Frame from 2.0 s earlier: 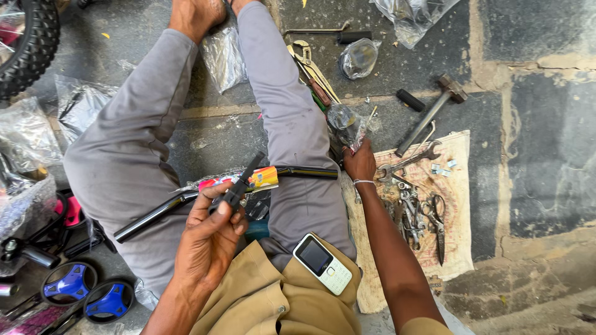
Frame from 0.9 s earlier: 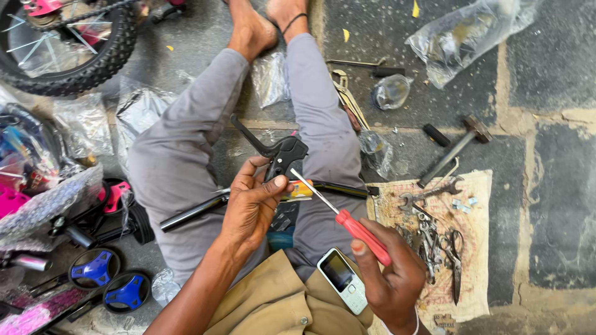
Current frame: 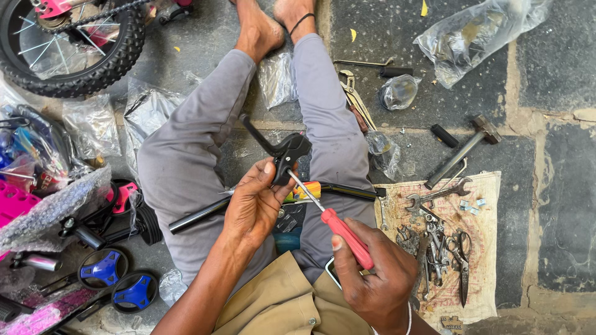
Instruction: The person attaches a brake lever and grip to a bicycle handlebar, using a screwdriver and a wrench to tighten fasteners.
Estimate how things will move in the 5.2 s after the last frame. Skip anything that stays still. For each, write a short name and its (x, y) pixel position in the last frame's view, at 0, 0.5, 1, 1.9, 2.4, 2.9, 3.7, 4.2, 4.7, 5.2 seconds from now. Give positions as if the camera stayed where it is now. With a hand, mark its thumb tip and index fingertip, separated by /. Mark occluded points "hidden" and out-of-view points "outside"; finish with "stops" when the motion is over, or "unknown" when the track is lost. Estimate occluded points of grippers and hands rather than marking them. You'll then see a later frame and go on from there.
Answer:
black brake lever: (288, 151) (288, 153) (283, 152) (306, 164) (319, 174) (311, 164) (284, 192) (291, 217) (224, 198) (125, 191)
red-handled screwdriver: (330, 217) (329, 214) (333, 206) (331, 197) (364, 226) (382, 241) (384, 239) stops
black handlebar with colorful pad: (292, 193) (292, 193) (292, 193) (292, 193) (292, 193) (292, 193) (292, 193) (292, 193) (283, 176) (283, 177)
left hand: (266, 165)/(276, 161) (269, 167)/(270, 164) (270, 167)/(268, 161) (297, 179)/(291, 169) (311, 194)/(292, 173) (290, 175)/(298, 174) (264, 202)/(270, 200) (273, 224)/(287, 222) (210, 202)/(226, 220) (94, 199)/(142, 198)
right hand: (340, 238)/(352, 221) (337, 228)/(346, 216) (334, 218)/(340, 207) (337, 207)/(342, 196) (408, 200)/(409, 203) (378, 215)/(384, 215) (352, 230)/(356, 214) (318, 217)/(313, 199) (342, 174)/(354, 163) (342, 186)/(353, 173)

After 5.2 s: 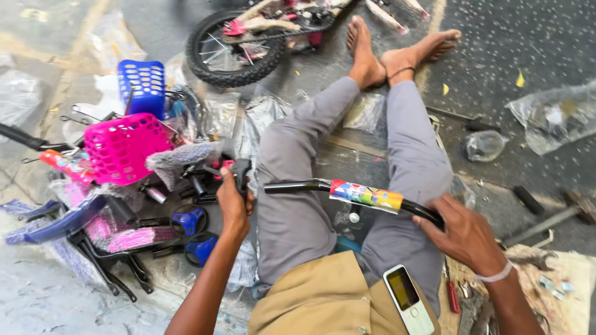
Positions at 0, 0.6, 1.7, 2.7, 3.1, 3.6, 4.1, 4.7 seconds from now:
black brake lever: (240, 173) (244, 176) (243, 140) (269, 138) (293, 133) (279, 128) (271, 121) (300, 164)
black handlebar with colorful pad: (365, 195) (344, 203) (337, 194) (360, 192) (366, 180) (371, 178) (359, 171) (374, 187)
left hand: (222, 170)/(247, 183) (226, 169)/(252, 185) (220, 149)/(253, 144) (263, 138)/(274, 140) (289, 142)/(303, 138) (269, 139)/(289, 131) (266, 118)/(274, 119) (229, 174)/(232, 173)
right hand: (417, 221)/(430, 213) (400, 232)/(397, 205) (384, 227)/(391, 202) (401, 224)/(402, 206) (399, 218)/(398, 204) (414, 215)/(412, 197) (399, 205)/(408, 186) (392, 220)/(404, 207)

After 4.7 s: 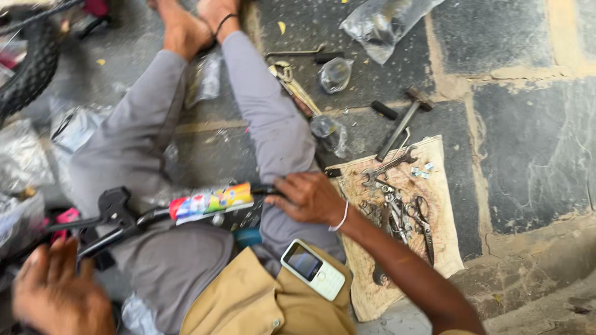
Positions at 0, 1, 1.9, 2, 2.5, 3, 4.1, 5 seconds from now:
black brake lever: (116, 208) (104, 230) (109, 217) stops
black handlebar with colorful pad: (211, 203) (195, 217) (202, 208) stops
black brake lever: hidden (319, 183) (353, 179) (350, 184) (352, 192) (355, 174) (314, 160) (311, 159)
left hand: (29, 262)/(38, 255) (235, 230)/(231, 200) (344, 166)/(333, 134) (355, 168)/(351, 154) (273, 101)/(278, 80) (308, 158)/(308, 147) (302, 170)/(307, 176) (300, 169)/(312, 174)
right hand: (267, 201)/(273, 181) (335, 191)/(334, 176) (357, 200)/(345, 191) (353, 202)/(342, 193) (349, 211)/(346, 195) (352, 198)/(346, 186) (321, 194)/(327, 173) (313, 195)/(325, 173)

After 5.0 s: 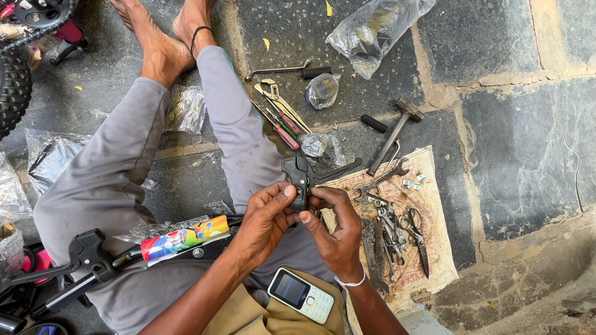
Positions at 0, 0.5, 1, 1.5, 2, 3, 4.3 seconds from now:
black brake lever: (89, 253) (89, 253) (89, 253) (92, 242) (112, 251) (113, 244) (86, 230)
black handlebar with colorful pad: (185, 240) (185, 240) (185, 240) (181, 240) (194, 236) (200, 232) (198, 221)
black brake lever: (300, 176) (299, 178) (303, 186) (351, 201) (314, 190) (297, 180) (305, 196)
left hand: (288, 186)/(301, 191) (288, 190)/(304, 194) (302, 199)/(299, 200) (258, 227)/(249, 214) (272, 216)/(258, 206) (274, 213)/(258, 206) (200, 201)/(205, 209)
right hand: (303, 213)/(314, 190) (297, 217)/(311, 190) (320, 194)/(308, 177) (362, 191)/(345, 193) (329, 185)/(301, 191) (304, 183)/(291, 188) (300, 226)/(296, 166)

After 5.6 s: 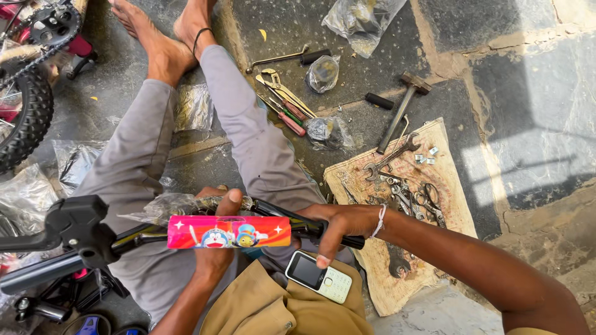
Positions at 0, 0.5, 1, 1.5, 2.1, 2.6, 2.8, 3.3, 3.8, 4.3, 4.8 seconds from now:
black brake lever: (78, 226) (86, 212) (81, 235) (91, 242) (121, 229) (114, 214) (119, 213) (121, 216) stops
black handlebar with colorful pad: (229, 232) (230, 225) (229, 225) (203, 214) (209, 203) (204, 203) (207, 201) (209, 197) (210, 190) stops
black brake lever: (315, 226) (308, 217) (294, 199) (276, 181) (264, 143) (261, 139) stops
black rubber grip: (315, 57) (315, 57) (315, 57) (315, 57) (315, 57) (309, 47) (302, 38) (314, 89) (315, 116) (301, 122) (307, 129)
left hand: (236, 195)/(234, 208) (232, 190)/(228, 207) (229, 190)/(226, 206) (205, 189)/(205, 203) (207, 194)/(214, 202) (203, 199)/(217, 197) (207, 198)/(221, 196) (209, 190)/(217, 189) (230, 216)/(225, 209) (317, 161)/(300, 123) (312, 153)/(310, 148)
right hand: (327, 264)/(297, 249) (301, 240)/(297, 179) (291, 229)/(280, 180) (270, 200)/(258, 135) (338, 98)/(346, 85) (321, 69)/(320, 53) (305, 62)/(312, 49) (334, 105)/(341, 91) (325, 133)/(339, 111) (322, 152)/(326, 127) (323, 159)/(324, 136)

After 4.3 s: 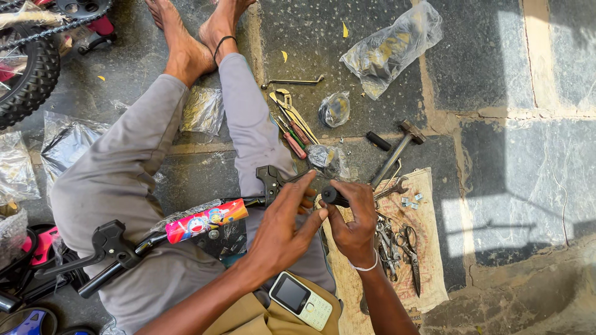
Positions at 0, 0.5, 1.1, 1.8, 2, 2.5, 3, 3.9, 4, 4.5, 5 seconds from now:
red-handled screwdriver: (344, 243) (344, 243) (344, 243) (344, 243) (344, 243) (344, 243) (344, 243) (344, 243) (344, 243) (341, 235) (337, 227)
black rubber grip: (335, 196) (335, 201) (332, 195) (327, 201) (326, 203) (325, 202) (327, 202) (303, 200) (303, 202) (304, 203) (295, 206)
left hand: (321, 213)/(312, 174) (317, 204)/(316, 199) (248, 183)/(238, 175) (267, 212)/(251, 203) (266, 213)/(250, 204) (268, 214)/(249, 208) (269, 215)/(251, 208) (268, 214)/(249, 209) (271, 217)/(252, 209) (226, 252)/(226, 248) (201, 218)/(195, 209)
right hand: (324, 203)/(333, 182) (323, 208)/(330, 189) (339, 192)/(345, 181) (338, 197)/(333, 192) (337, 196)/(331, 198) (325, 201)/(330, 194) (328, 201)/(331, 191) (306, 204)/(307, 190) (305, 202)/(305, 191) (336, 188)/(316, 193) (341, 227)/(343, 229)

